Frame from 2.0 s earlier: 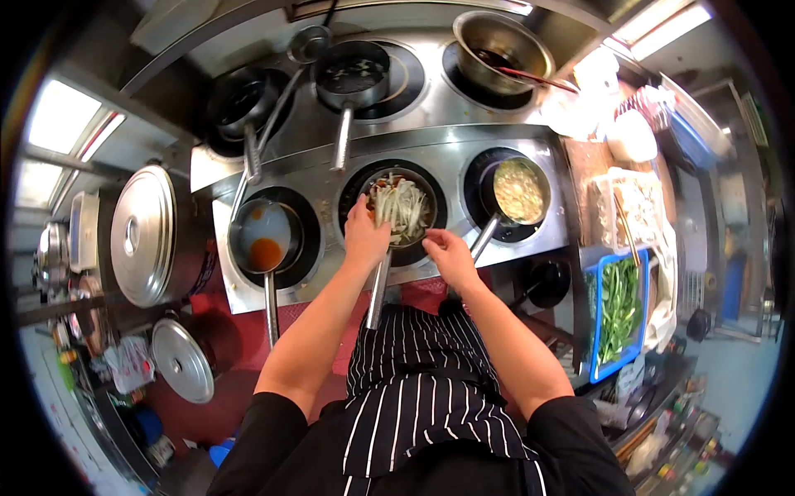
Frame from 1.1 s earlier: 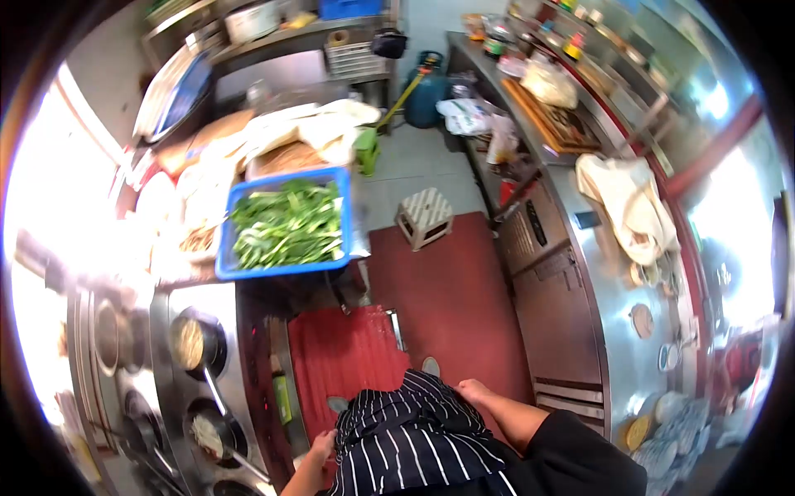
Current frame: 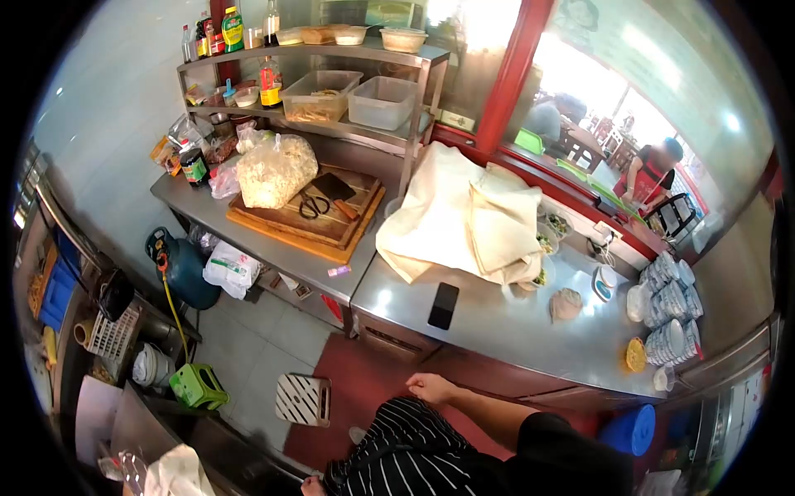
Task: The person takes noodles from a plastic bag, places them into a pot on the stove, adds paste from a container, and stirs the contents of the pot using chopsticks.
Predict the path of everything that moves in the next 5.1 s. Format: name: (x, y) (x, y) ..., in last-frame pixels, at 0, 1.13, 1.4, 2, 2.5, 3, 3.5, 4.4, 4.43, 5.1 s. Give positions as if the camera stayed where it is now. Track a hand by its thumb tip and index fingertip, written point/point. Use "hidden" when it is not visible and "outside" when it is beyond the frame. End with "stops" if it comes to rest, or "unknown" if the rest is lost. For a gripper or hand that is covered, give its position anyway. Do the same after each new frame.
clear plastic bag of noodle pieces: (276, 171) (275, 160) (273, 155) (261, 149) (267, 159) stops
left hand: (314, 474)/(323, 477) (250, 177)/(252, 180) (259, 151)/(262, 151) (271, 139)/(273, 138) (273, 145)/(273, 148) stops
right hand: (410, 388)/(408, 384) (275, 144)/(286, 142) (278, 139)/(282, 140) (279, 132)/(278, 130) (274, 150)/(277, 150) (274, 151)/(277, 149) (274, 147)/(279, 144) (277, 140)/(278, 137) stops

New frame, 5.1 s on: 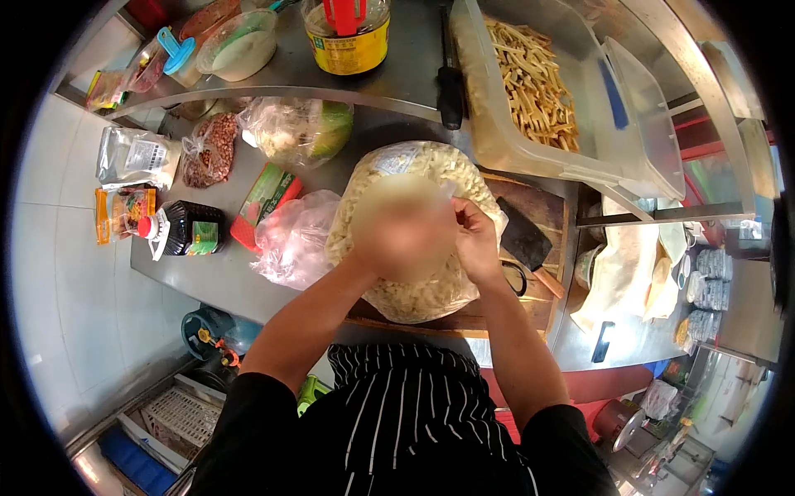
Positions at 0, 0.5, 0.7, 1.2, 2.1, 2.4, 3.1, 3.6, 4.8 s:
clear plastic bag of noodle pieces: (416, 232) (399, 183) (399, 181) (420, 230) (423, 229) (423, 229) (423, 227) (424, 229) (425, 254)
left hand: (433, 229)/(430, 223) (430, 226)/(428, 219) (426, 224)/(425, 219) (428, 225)/(429, 222) (433, 234)/(440, 225) (435, 235)/(441, 225) (428, 215)/(426, 210) (426, 213)/(423, 204) (433, 300)/(454, 268)
right hand: (442, 215)/(442, 206) (442, 264)/(440, 245) (438, 240)/(444, 225) (433, 231)/(439, 222) (445, 231)/(458, 228) (446, 230)/(455, 223) (444, 225)/(447, 217) (437, 228)/(440, 222) (492, 346)/(499, 291)

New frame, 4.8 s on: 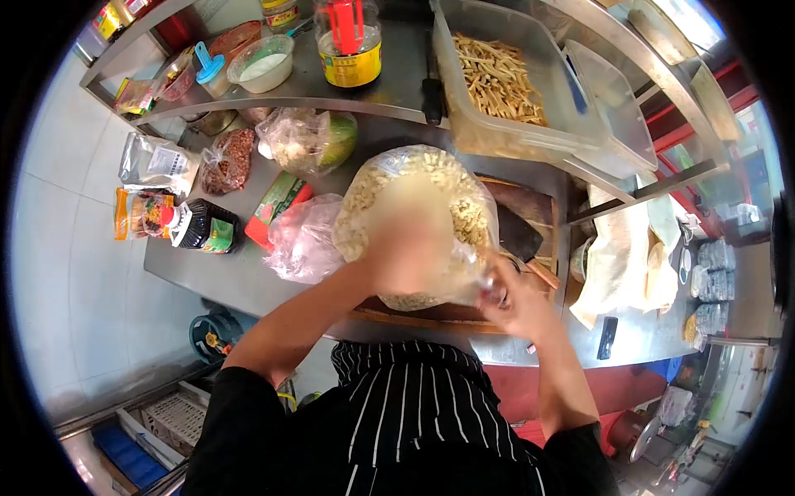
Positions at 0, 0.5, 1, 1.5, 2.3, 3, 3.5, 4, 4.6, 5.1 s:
clear plastic bag of noodle pieces: (416, 226) (412, 230) (420, 230) (406, 248) (418, 250) (417, 250) (414, 250) (412, 251) (402, 250) (402, 250)
handful of noodle pieces: hidden hidden hidden hidden hidden hidden (383, 246) (389, 254) (405, 271) (438, 216)
left hand: (427, 273)/(444, 241) (443, 336)/(452, 330) (362, 218)/(354, 198) (303, 204)/(315, 206) (323, 227)/(333, 222) (329, 231)/(339, 222) (332, 230)/(344, 219) (323, 242)/(334, 220) (308, 286)/(295, 243) (305, 296)/(289, 288)
right hand: (482, 304)/(483, 251) (465, 238)/(473, 227) (508, 175)/(519, 205) (556, 185)/(557, 179) (385, 293)/(375, 266) (392, 282)/(372, 259) (390, 266)/(372, 241) (380, 270)/(381, 239) (387, 292)/(389, 258) (427, 233)/(425, 205)

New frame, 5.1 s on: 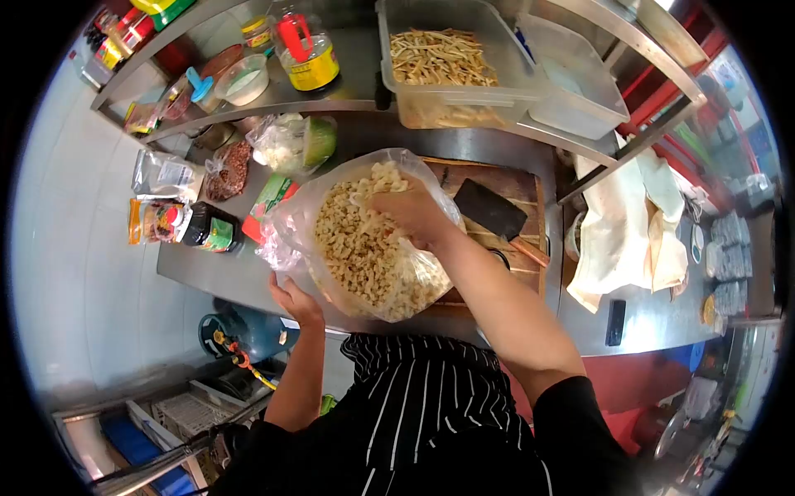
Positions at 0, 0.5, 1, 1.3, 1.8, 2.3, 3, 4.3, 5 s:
handful of noodle pieces: (385, 186) (450, 206) (597, 325) (632, 378) (647, 435) (642, 476) outside hidden hidden
left hand: (285, 277)/(273, 272) (318, 325)/(320, 330) (550, 292)/(575, 305) (630, 347)/(633, 362) (657, 418)/(651, 433) (653, 470)/(640, 478) outside outside outside
right hand: (369, 199)/(377, 180) (429, 214)/(427, 188) (590, 334)/(592, 307) (628, 384)/(632, 365) (649, 435)/(653, 428) (644, 475)/(645, 472) outside outside outside

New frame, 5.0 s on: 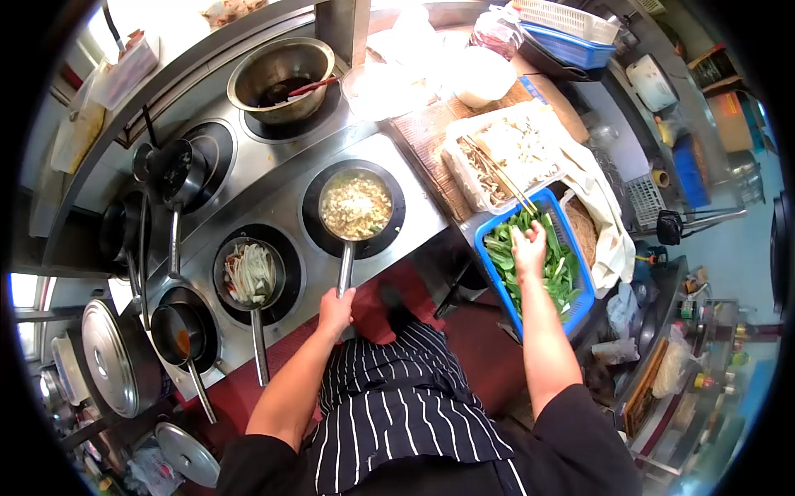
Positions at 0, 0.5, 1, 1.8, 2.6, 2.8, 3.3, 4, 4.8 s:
long wooden chopsticks: (502, 176) (505, 155) (507, 155) (399, 208) (379, 198) (402, 204) (411, 208) (392, 214) (390, 183)
left hand: (354, 289)/(350, 298) (352, 290)/(342, 294) (348, 297)/(342, 300) (347, 299)/(343, 300) (348, 299)/(345, 302) (347, 298)/(345, 303) (348, 299)/(346, 303) (345, 298)/(344, 302) (337, 292)/(334, 295)
right hand: (514, 231)/(533, 222) (533, 164)/(534, 162) (508, 151)/(497, 153) (404, 202)/(396, 198) (387, 198)/(380, 193) (409, 203)/(401, 198) (416, 206)/(409, 202) (393, 208)/(385, 204) (394, 181)/(388, 173)

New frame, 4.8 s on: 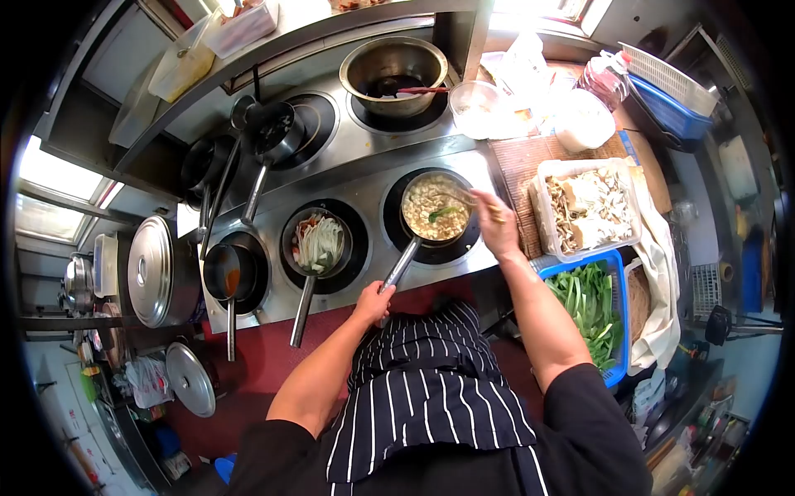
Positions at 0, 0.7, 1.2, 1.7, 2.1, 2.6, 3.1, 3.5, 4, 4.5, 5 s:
long wooden chopsticks: (473, 202) (444, 217) (490, 239) (398, 278) (310, 280) (308, 302) (297, 253) (315, 272) (308, 268) stops
round plastic container of red paste: hidden hidden hidden hidden outside outside (345, 210) (362, 274) (359, 273) (356, 272) (350, 268)
small paste spoon: hidden hidden hidden hidden hidden hidden (357, 199) (370, 271) (363, 270) (347, 285) (354, 286)
left hand: (394, 286)/(390, 288) (397, 290)/(393, 289) (395, 292)/(391, 291) (393, 288)/(400, 269) (318, 265)/(336, 249) (326, 290)/(332, 272) (290, 253)/(313, 245) (326, 266)/(342, 256) (319, 269)/(335, 257) (315, 268)/(332, 256) (310, 267)/(329, 263)
right hand: (477, 202)/(474, 193) (449, 218)/(445, 209) (504, 237)/(498, 230) (435, 274)/(425, 269) (423, 175)/(416, 181) outside (406, 190)/(411, 198) (400, 257)/(400, 235) (390, 275)/(392, 270) (370, 288)/(372, 285) (377, 285)/(375, 283)

